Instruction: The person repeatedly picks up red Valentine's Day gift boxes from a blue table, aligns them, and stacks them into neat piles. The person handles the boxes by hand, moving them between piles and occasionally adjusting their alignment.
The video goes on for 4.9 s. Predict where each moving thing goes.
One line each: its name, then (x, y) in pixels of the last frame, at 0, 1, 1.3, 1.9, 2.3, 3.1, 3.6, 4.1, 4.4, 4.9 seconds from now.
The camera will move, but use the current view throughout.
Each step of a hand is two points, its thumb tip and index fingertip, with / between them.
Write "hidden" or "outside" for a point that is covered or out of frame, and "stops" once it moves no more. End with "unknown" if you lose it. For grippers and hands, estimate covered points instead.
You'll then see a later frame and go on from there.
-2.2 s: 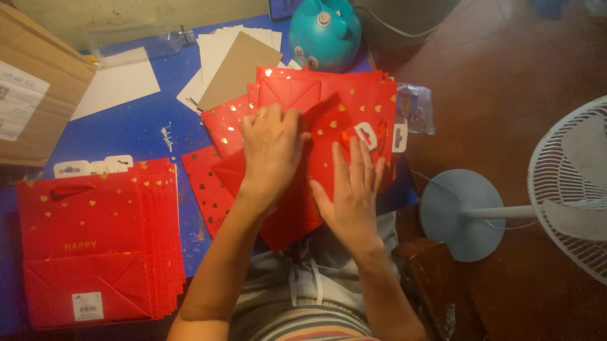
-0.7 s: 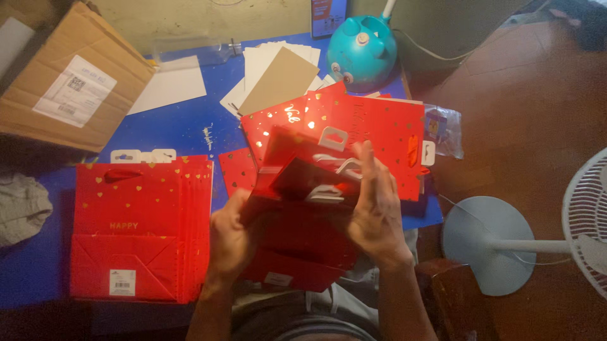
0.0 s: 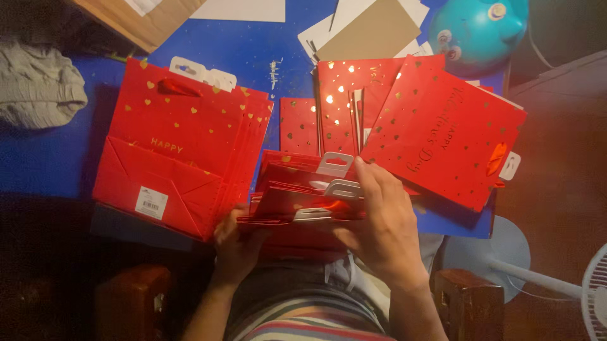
bunch of red Valentine's gift bags: (303, 204) (301, 204) (301, 203) (301, 207) (305, 213) (305, 215) (306, 220) (304, 206) (303, 207) (299, 221)
left hand: (268, 224)/(251, 212) (284, 211)/(267, 164) (275, 184)/(270, 160) (273, 226)/(272, 164) (282, 223)/(279, 158) (284, 212)/(283, 153) (284, 232)/(288, 159) (282, 205)/(281, 160) (283, 229)/(278, 220) (285, 206)/(283, 198)
right hand: (339, 228)/(356, 160) (322, 235)/(345, 183) (306, 247)/(315, 216) (331, 242)/(344, 207) (335, 250)/(342, 251) (327, 257)/(331, 230) (337, 252)/(342, 254) (333, 244)/(328, 210) (335, 242)/(335, 229) (331, 270)/(328, 271)

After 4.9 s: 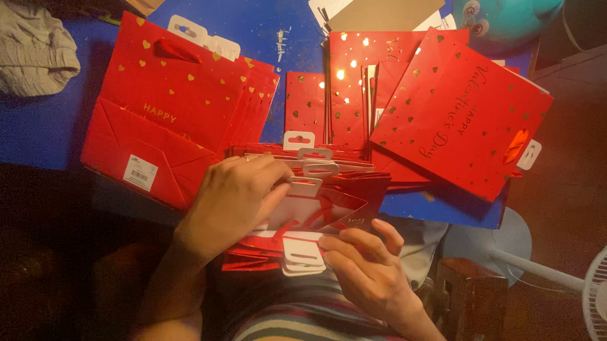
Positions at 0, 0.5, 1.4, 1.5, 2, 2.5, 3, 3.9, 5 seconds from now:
bunch of red Valentine's gift bags: (302, 204) (297, 194) (303, 190) (306, 192) (308, 200) (310, 188) (305, 194) (306, 199) (305, 199)
left hand: (288, 188)/(286, 180) (316, 238)/(312, 231) (317, 229)/(313, 218) (309, 215)/(303, 204) (293, 199)/(300, 183) (288, 190)/(290, 186) (287, 180)/(297, 174) (289, 186)/(290, 175) (295, 206)/(284, 204)
right hand: (333, 255)/(330, 255) (335, 253)/(321, 241) (326, 248)/(316, 236) (331, 245)/(321, 234) (359, 243)/(350, 232) (336, 225)/(338, 205) (335, 233)/(336, 201) (329, 250)/(326, 204) (338, 247)/(323, 215)

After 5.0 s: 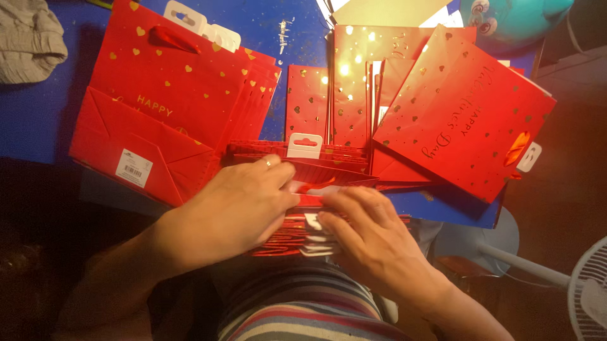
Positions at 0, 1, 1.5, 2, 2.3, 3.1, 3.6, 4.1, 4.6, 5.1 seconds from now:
bunch of red Valentine's gift bags: (305, 197) (298, 220) (294, 232) (308, 205) (325, 200) (317, 200) (141, 73) (150, 83) stops
bunch of red Valentine's gift bags: (463, 115) (463, 115) (463, 115) (463, 115) (463, 115) (463, 115) (463, 115) (463, 115) (460, 130) (448, 121)
left hand: (294, 205)/(284, 202) (289, 180)/(294, 170) (279, 218)/(288, 214) (296, 248)/(315, 153) (283, 234)/(291, 158) (270, 340)/(270, 292) (183, 288)/(155, 269) (300, 167)/(302, 138) (442, 117)/(470, 79) (516, 118)/(541, 78)
right hand: (337, 246)/(323, 214) (327, 271)/(319, 251) (326, 262)/(317, 237) (332, 232)/(329, 169) (358, 230)/(374, 146) (379, 189)/(360, 150) (267, 41)/(277, 48) (300, 96)/(308, 63) (398, 151)/(442, 107) (411, 155)/(439, 130)

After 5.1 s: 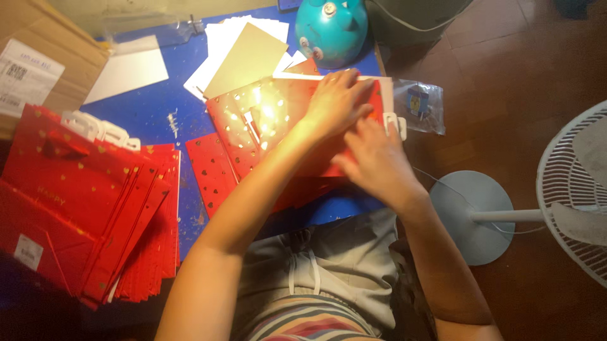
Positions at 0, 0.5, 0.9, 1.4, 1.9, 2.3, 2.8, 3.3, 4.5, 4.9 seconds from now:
bunch of red Valentine's gift bags: (327, 128) (323, 133) (319, 138) (306, 142) (274, 164) (257, 181) (208, 237) (212, 234) (217, 234) (220, 220)
left hand: (386, 101)/(387, 66) (371, 102)/(372, 67) (362, 96)/(351, 57) (346, 97)/(308, 61) (284, 123)/(245, 91) (263, 153)/(238, 137) (230, 245)/(175, 222) (227, 262)/(200, 201) (238, 267)/(214, 204) (256, 258)/(235, 198)
right hand: (335, 163)/(346, 134) (356, 117)/(386, 92) (376, 104)/(366, 108) (355, 130)/(359, 114) (315, 131)/(314, 109) (323, 153)/(305, 114) (275, 221)/(245, 178) (293, 242)/(265, 172) (294, 228)/(292, 155) (293, 237)/(275, 220)

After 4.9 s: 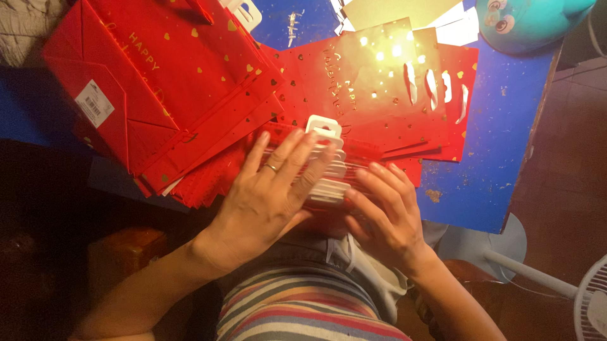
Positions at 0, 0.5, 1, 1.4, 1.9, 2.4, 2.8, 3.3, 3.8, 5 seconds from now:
bunch of red Valentine's gift bags: (324, 175) (321, 178) (319, 183) (321, 181) (321, 183) (322, 185) (321, 186) (322, 183) (323, 187) (318, 187)
left hand: (307, 216)/(325, 149) (311, 242)/(308, 234) (317, 260)/(304, 252) (310, 253)/(300, 231) (304, 253)/(315, 228) (309, 253)/(308, 249) (313, 262)/(309, 252) (313, 242)/(315, 207) (310, 208)/(306, 176) (286, 203)/(273, 194)
right hand: (347, 211)/(349, 190) (336, 223)/(336, 210) (330, 264)/(330, 242) (341, 241)/(349, 208) (349, 250)/(349, 223) (330, 266)/(335, 228) (338, 262)/(338, 216) (333, 252)/(336, 223) (336, 249)/(330, 211) (333, 253)/(324, 216)

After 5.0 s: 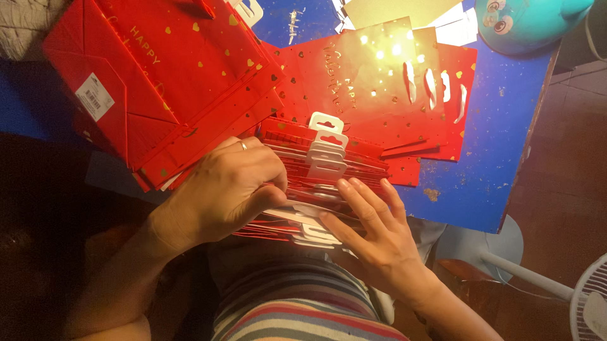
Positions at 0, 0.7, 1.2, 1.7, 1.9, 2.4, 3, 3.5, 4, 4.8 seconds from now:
bunch of red Valentine's gift bags: (318, 185) (318, 184) (315, 191) (315, 200) (317, 192) (317, 192) (316, 190) (314, 189) (310, 197) (309, 197)
left hand: (285, 199)/(272, 192) (290, 193)/(277, 168) (300, 199)/(286, 182) (314, 218)/(291, 194) (312, 207)/(292, 179) (296, 211)/(293, 202) (293, 218)/(289, 212) (295, 206)/(289, 201) (298, 177)/(302, 145) (309, 189)/(319, 160)
right hand: (332, 252)/(323, 215) (337, 254)/(328, 211) (336, 254)/(323, 228) (329, 261)/(319, 246) (328, 253)/(326, 220) (329, 253)/(332, 233) (331, 254)/(332, 215) (331, 250)/(333, 213) (326, 261)/(325, 230) (329, 255)/(326, 212)

